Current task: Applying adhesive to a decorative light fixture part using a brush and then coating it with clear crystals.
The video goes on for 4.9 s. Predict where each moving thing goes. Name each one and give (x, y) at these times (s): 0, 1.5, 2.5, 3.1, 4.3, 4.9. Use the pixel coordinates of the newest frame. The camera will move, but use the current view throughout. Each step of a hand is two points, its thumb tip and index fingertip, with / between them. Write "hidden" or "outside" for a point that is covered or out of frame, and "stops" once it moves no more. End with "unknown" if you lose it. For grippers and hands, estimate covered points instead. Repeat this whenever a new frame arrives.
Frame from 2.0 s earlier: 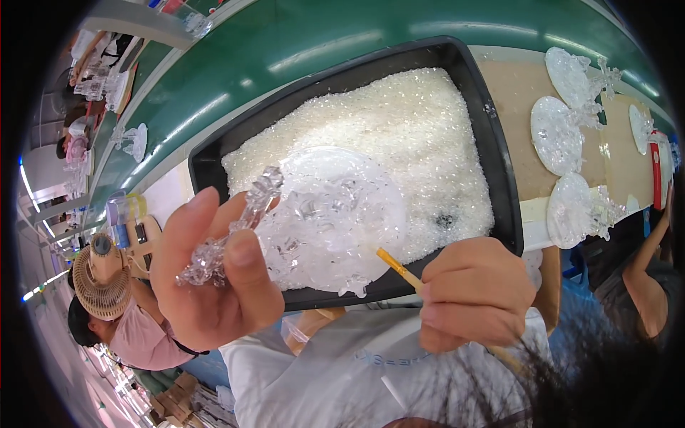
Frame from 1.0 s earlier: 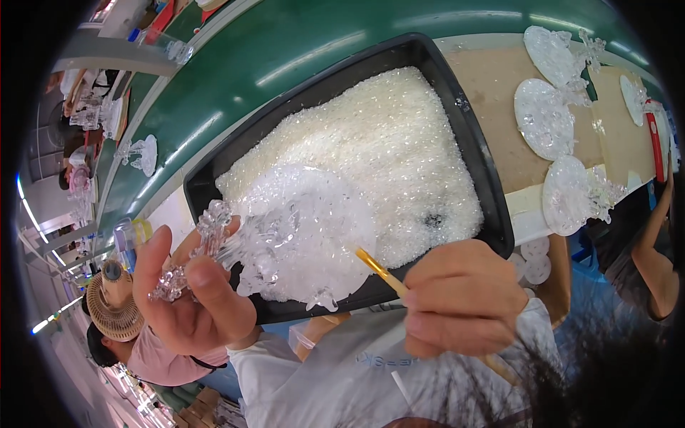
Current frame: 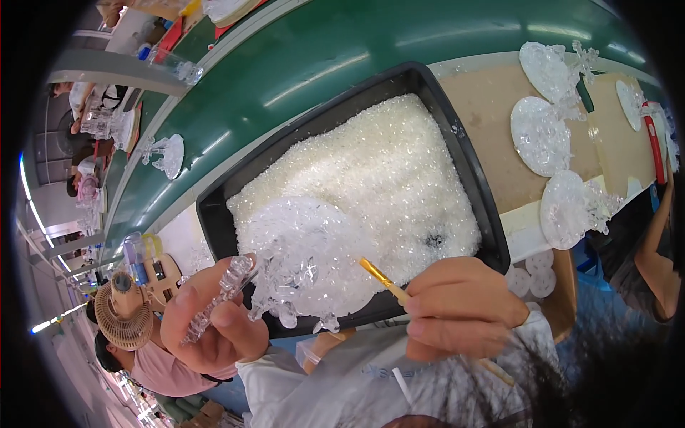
wooden brush with gold ferrule: (415, 307) (405, 309) (393, 312) (387, 308) (418, 327) (413, 304)
clear ornament with round white base: (291, 262) (333, 241) (337, 248) (335, 252) (324, 264) (310, 282)
left hand: (216, 310)/(164, 284) (257, 259)/(222, 221) (268, 272)/(234, 252) (272, 276)/(238, 256) (264, 314)/(222, 281) (269, 330)/(248, 336)
right hand: (396, 333)/(416, 322) (408, 318)/(425, 325) (380, 312)/(384, 319) (368, 307)/(377, 315) (401, 337)/(411, 340) (396, 333)/(420, 320)

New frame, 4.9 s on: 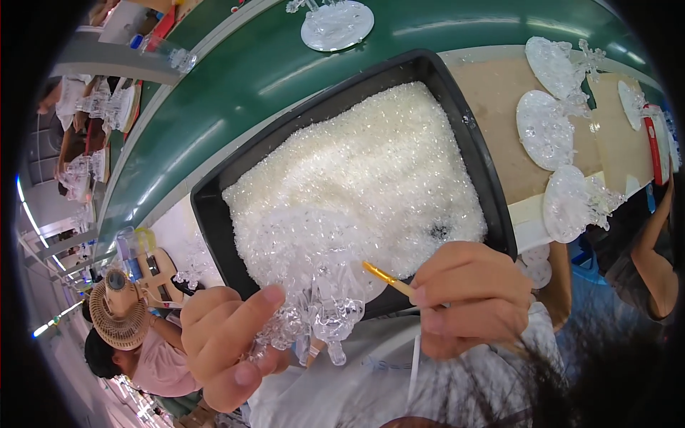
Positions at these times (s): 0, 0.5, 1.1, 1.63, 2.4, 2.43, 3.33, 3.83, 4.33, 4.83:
wooden brush with gold ferrule: (426, 300) (426, 301) (406, 304) (409, 303) (536, 51) (524, 93) (498, 285) (426, 168) (360, 178) (388, 208)
clear ornament with round white base: (310, 276) (315, 282) (317, 294) (323, 301) (258, 27) (259, 29) outside stops
clear ornament with round white base: (335, 21) (335, 21) (335, 21) (335, 21) (335, 21) (335, 21) outside (244, 219) (274, 212) (279, 221)
left hand: (274, 330)/(257, 343) (287, 342)/(271, 365) (298, 373)/(294, 313) (298, 385)/(327, 328) (220, 3)/outside (226, 7)/outside outside (203, 203)/(205, 175) (229, 210)/(232, 194) (233, 248)/(229, 212)
right hand: (409, 329)/(434, 316) (403, 328)/(428, 316) (392, 334)/(404, 317) (395, 339)/(404, 324) (526, 42)/(515, 62) (517, 58)/(507, 80) (489, 282)/(475, 271) (405, 203)/(406, 195) (345, 205)/(348, 198) (381, 237)/(386, 233)

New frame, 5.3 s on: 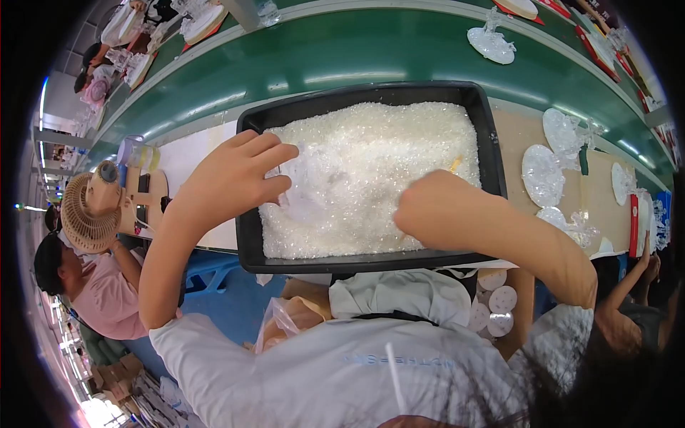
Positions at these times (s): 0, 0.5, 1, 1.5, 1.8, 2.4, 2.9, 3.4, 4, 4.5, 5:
wooden brush with gold ferrule: (430, 195) (433, 207) (419, 214) (434, 231) (440, 187) hidden hidden hidden hidden (517, 188) hidden
clear ornament with round white base: (310, 182) (336, 182) (339, 178) (343, 174) (363, 143) (328, 137) (344, 148) (355, 151) (379, 151) (371, 152) (377, 172)
left hand: (269, 193)/(279, 181) (349, 206)/(324, 204) (348, 184)/(351, 173) (350, 160)/(344, 148) (348, 181)/(349, 144) (336, 200)/(353, 187) (332, 202)/(326, 188) (315, 149)/(310, 135) (331, 139)/(340, 136) (316, 143)/(328, 140) (327, 155)/(339, 148)
right hand: (416, 225)/(418, 223) (427, 235)/(423, 233) (423, 237)/(405, 237) (446, 235)/(411, 225) (451, 192)/(432, 154) (439, 151)/(411, 115) (435, 150)/(397, 109) (432, 193)/(390, 127) (453, 208)/(409, 137) (447, 206)/(404, 139) (449, 207)/(415, 137)

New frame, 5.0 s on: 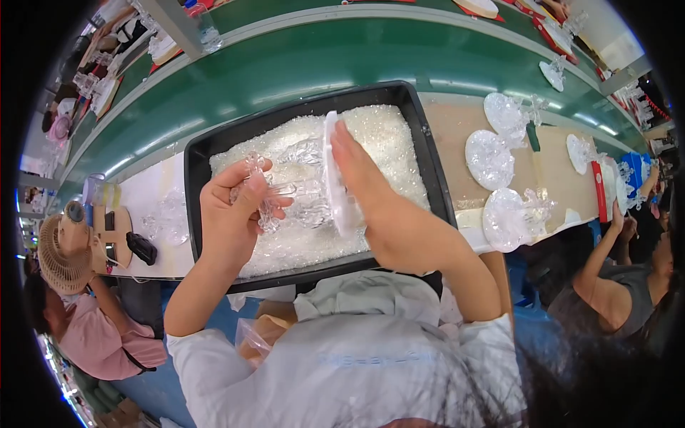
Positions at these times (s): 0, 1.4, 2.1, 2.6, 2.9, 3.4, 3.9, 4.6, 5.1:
wooden brush with gold ferrule: hidden (387, 228) (397, 232) (387, 247) (389, 249) (383, 257) (391, 243) stops
clear ornament with round white base: (316, 184) (307, 208) (304, 190) (303, 189) (304, 191) (305, 191) (302, 191) (297, 196) (295, 194)
left hand: (257, 176)/(270, 167) (308, 169)/(263, 189) (278, 170)/(246, 215) (273, 175)/(247, 220) (266, 181)/(240, 224) (272, 185)/(248, 223) (273, 201)/(248, 229) (271, 233)/(248, 255) (280, 245)/(252, 259)
right hand: (382, 207)/(331, 145) (369, 230)/(375, 214) (374, 234)/(379, 222) (363, 247)/(361, 233) (364, 252)/(367, 240) (352, 260)/(362, 246) (365, 250)/(379, 236) (355, 262)/(383, 231) (357, 260)/(385, 231)

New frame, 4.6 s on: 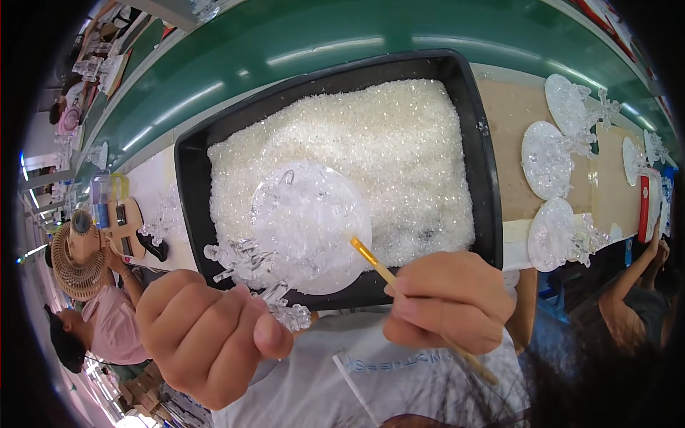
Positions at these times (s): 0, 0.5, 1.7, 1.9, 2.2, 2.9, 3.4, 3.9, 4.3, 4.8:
wooden brush with gold ferrule: (415, 303) (419, 304) (415, 295) (408, 292) (443, 292) (411, 210) (476, 240) (445, 220) (492, 260) (418, 283)
clear ornament with round white base: (298, 235) (295, 232) (301, 249) (298, 252) (295, 257) (291, 245) (269, 177) (255, 184) (269, 193) (278, 194)
left hand: (261, 304)/(241, 315) (273, 322)/(246, 319) (289, 365)/(281, 355) (283, 364)/(272, 355) (305, 361)/(263, 336) (261, 334)/(211, 286) (224, 185)/(201, 148) (214, 231)/(170, 216) (219, 238)/(174, 213) (230, 221)/(206, 197)
right hand: (371, 322)/(410, 300) (375, 317)/(414, 298) (372, 294)/(405, 286) (374, 290)/(395, 284) (414, 286)/(425, 282) (367, 254)/(366, 232) (403, 244)/(426, 224) (393, 233)/(412, 218) (480, 279)/(488, 245) (420, 293)/(421, 286)

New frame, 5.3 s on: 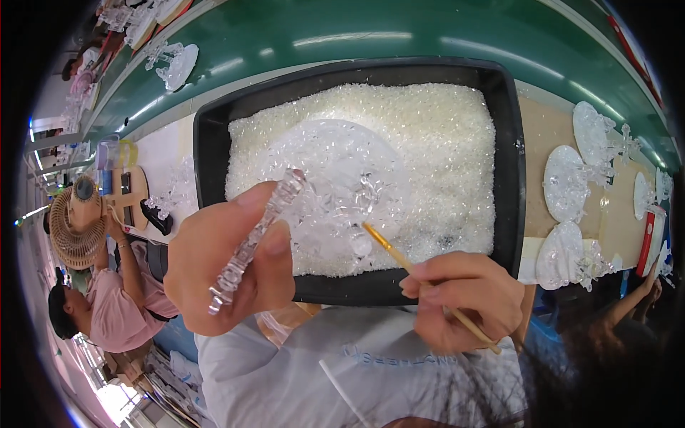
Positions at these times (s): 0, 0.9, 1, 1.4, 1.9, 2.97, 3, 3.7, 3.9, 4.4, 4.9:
wooden brush with gold ferrule: (426, 284) (441, 301) (437, 300) (427, 293) (423, 288) (419, 301) (419, 301) (423, 311) (425, 316) (428, 313) (423, 307)
clear ornament with round white base: (326, 196) (327, 214) (330, 214) (332, 217) (336, 229) (336, 231) (337, 230) (323, 223) (321, 225) (308, 222) (300, 221)
left hand: (270, 222)/(252, 199) (288, 219)/(267, 207) (282, 217)/(259, 203) (285, 220)/(263, 195) (274, 233)/(250, 174) (284, 228)/(267, 204) (284, 228)/(267, 204) (269, 232)/(245, 206) (258, 230)/(235, 199) (219, 236)/(184, 185) (190, 248)/(162, 207)
right hand: (421, 293)/(436, 286) (430, 298)/(443, 298) (427, 292)/(432, 290) (417, 295)/(424, 292) (416, 275)/(418, 276) (399, 287)/(411, 290) (401, 286)/(413, 291) (401, 327)/(425, 314) (399, 333)/(427, 319) (405, 330)/(433, 323) (404, 329)/(436, 326)

